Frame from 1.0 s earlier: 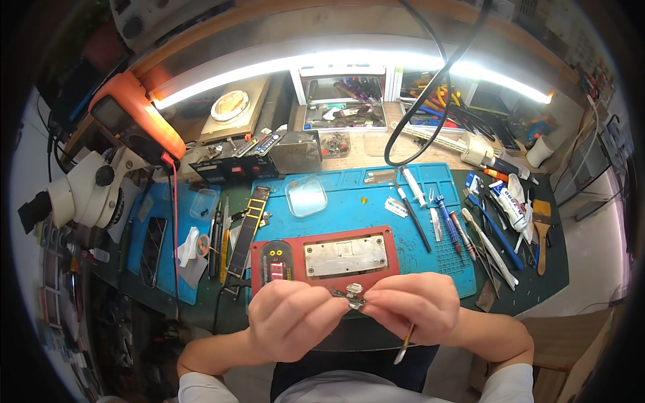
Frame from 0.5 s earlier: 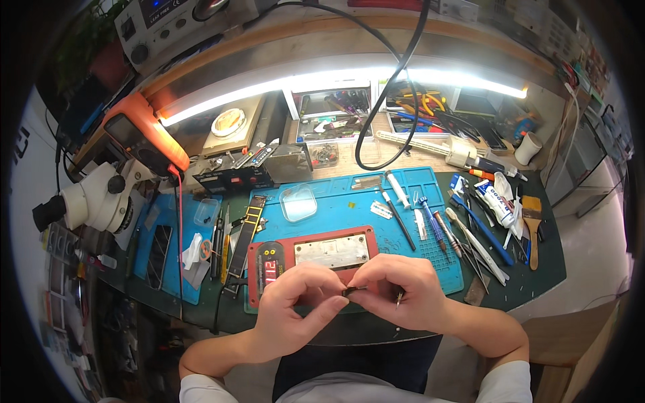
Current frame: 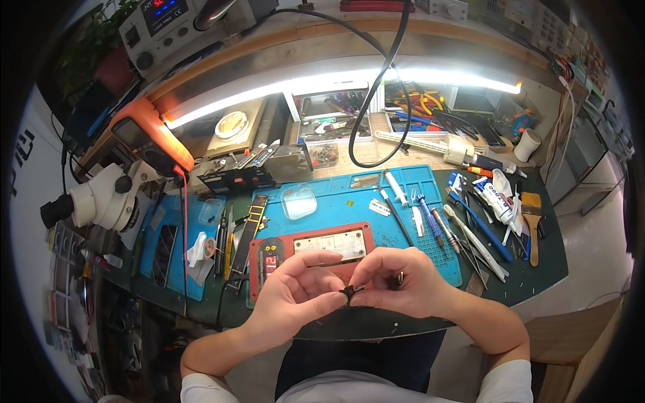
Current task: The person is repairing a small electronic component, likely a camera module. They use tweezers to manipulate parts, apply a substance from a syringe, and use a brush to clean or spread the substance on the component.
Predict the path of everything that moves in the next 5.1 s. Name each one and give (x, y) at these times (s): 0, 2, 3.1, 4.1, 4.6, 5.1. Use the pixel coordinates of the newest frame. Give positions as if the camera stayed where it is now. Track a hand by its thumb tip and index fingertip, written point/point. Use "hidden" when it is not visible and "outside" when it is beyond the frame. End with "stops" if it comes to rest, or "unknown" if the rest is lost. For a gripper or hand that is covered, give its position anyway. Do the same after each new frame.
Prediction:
small black and silver electronic module: (349, 292) (352, 290) (364, 279) (343, 291) (319, 271) (318, 270)
metal tweezers: (399, 278) (400, 269) (412, 271) (412, 269) (412, 268) (430, 256)
left hand: (339, 301)/(337, 258) (345, 303)/(341, 245) (345, 307)/(339, 271) (332, 309)/(339, 302) (308, 293)/(313, 278) (306, 289)/(311, 273)
right hand: (355, 304)/(353, 286) (361, 299)/(354, 283) (369, 285)/(363, 271) (364, 290)/(349, 291) (385, 254)/(368, 233) (406, 236)/(398, 207)

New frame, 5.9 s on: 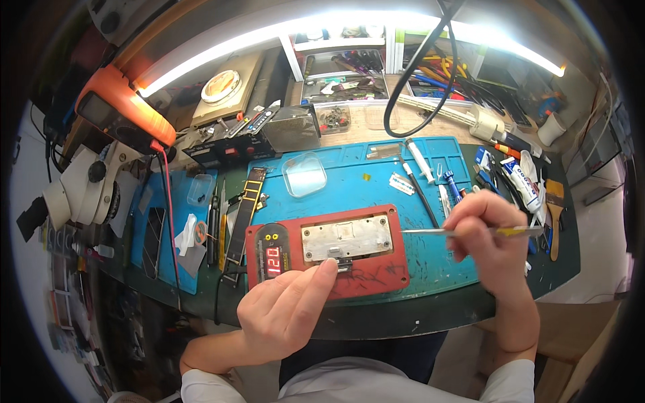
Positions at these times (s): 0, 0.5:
metal tweezers: (474, 232) (403, 274)
right hand: (450, 222)/(443, 227) (376, 287)/(372, 266)

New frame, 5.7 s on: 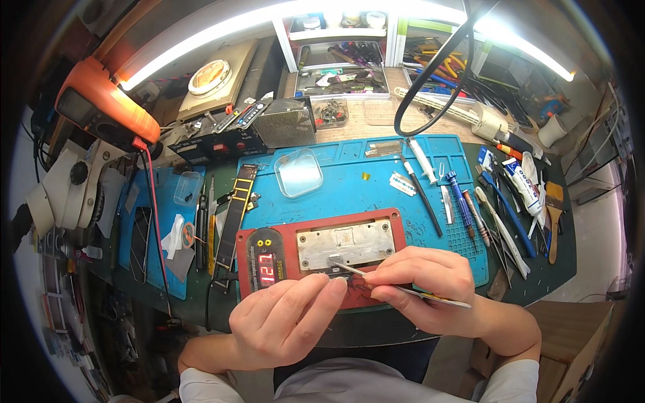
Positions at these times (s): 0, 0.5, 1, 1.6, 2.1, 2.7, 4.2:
small black and silver electronic module: (339, 271) (337, 270) (337, 269) (320, 272) (261, 187) (249, 190) (255, 192)
metal tweezers: (403, 288) hidden hidden (427, 277) (438, 248) (451, 235) (449, 227)
left hand: (325, 294)/(340, 278) (325, 293)/(342, 277) (325, 292)/(342, 276) (299, 288)/(288, 270) (245, 198)/(252, 176) (238, 203)/(244, 189) (247, 202)/(251, 193)

